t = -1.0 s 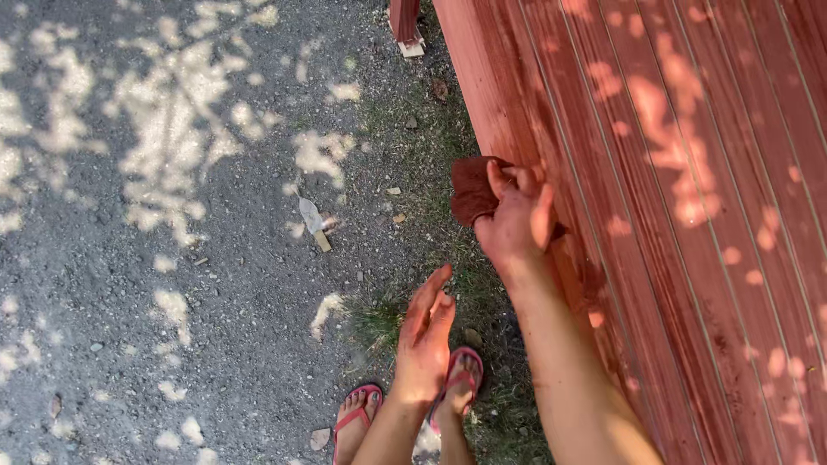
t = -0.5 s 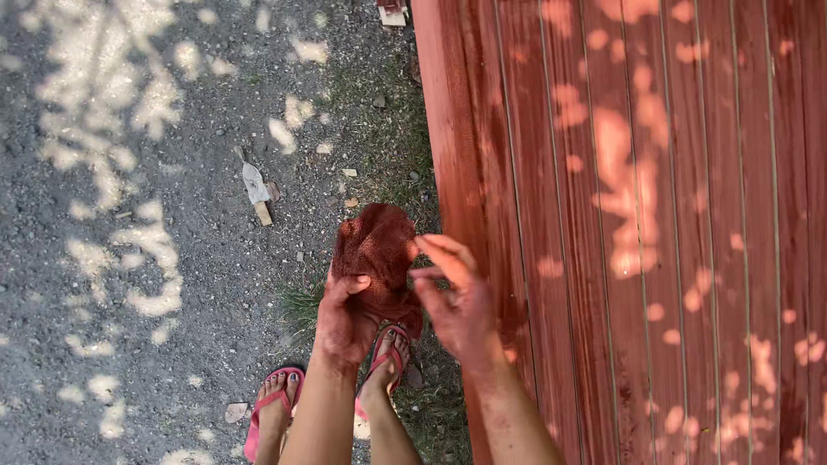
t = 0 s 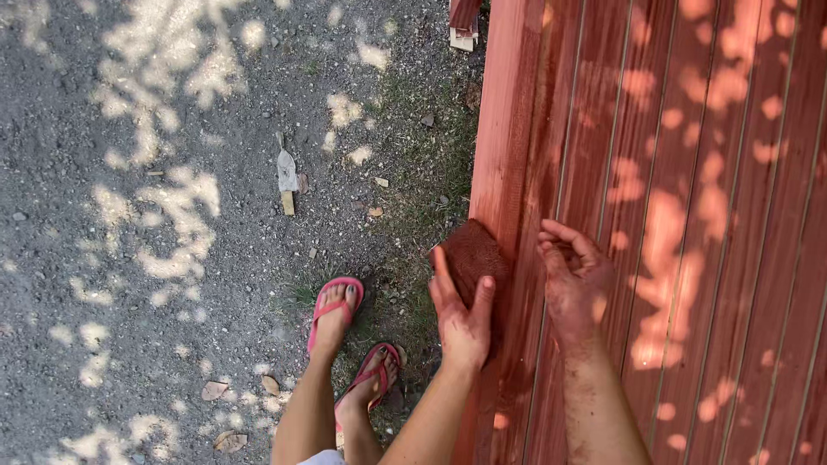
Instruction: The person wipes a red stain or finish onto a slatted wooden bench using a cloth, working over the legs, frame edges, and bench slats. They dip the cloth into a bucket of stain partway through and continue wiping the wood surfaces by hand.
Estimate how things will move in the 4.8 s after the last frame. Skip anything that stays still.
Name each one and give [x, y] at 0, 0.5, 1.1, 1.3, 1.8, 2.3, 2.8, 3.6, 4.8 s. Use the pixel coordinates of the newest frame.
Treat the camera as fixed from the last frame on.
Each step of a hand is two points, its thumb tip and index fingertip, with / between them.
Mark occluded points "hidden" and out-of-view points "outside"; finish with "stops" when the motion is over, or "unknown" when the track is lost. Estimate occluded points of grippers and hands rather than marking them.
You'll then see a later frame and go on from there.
red-stained cloth: [470, 258] [507, 53] [489, 182] [499, 79] [474, 174] [458, 261] [473, 64] outside [499, 45]
left hand: [494, 287]/[438, 259] [518, 60]/[493, 58] [498, 201]/[485, 185] [510, 105]/[491, 94] [482, 180]/[470, 172] [465, 270]/[453, 265] [482, 53]/[469, 58] outside [504, 61]/[500, 62]
right hand: [545, 242]/[547, 223] [568, 160]/[569, 142] [539, 32]/outside [554, 30]/[561, 22] [545, 47]/[561, 13] [549, 33]/[567, 8] [545, 40]/[560, 14] [547, 57]/[562, 39] [538, 70]/[547, 64]

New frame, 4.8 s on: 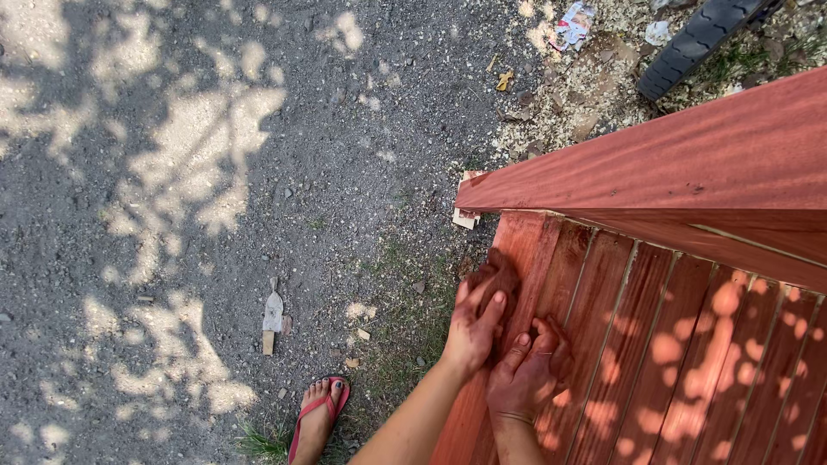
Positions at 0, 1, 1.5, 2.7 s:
red-stained cloth: [498, 275] [486, 223] [507, 222] [526, 231]
left hand: [498, 300]/[496, 284] [496, 219]/[490, 215] [524, 235]/[514, 218] [510, 285]/[540, 250]
right hand: [525, 335]/[536, 321] [521, 347]/[531, 333] [524, 338]/[535, 323] [552, 456]/[577, 448]

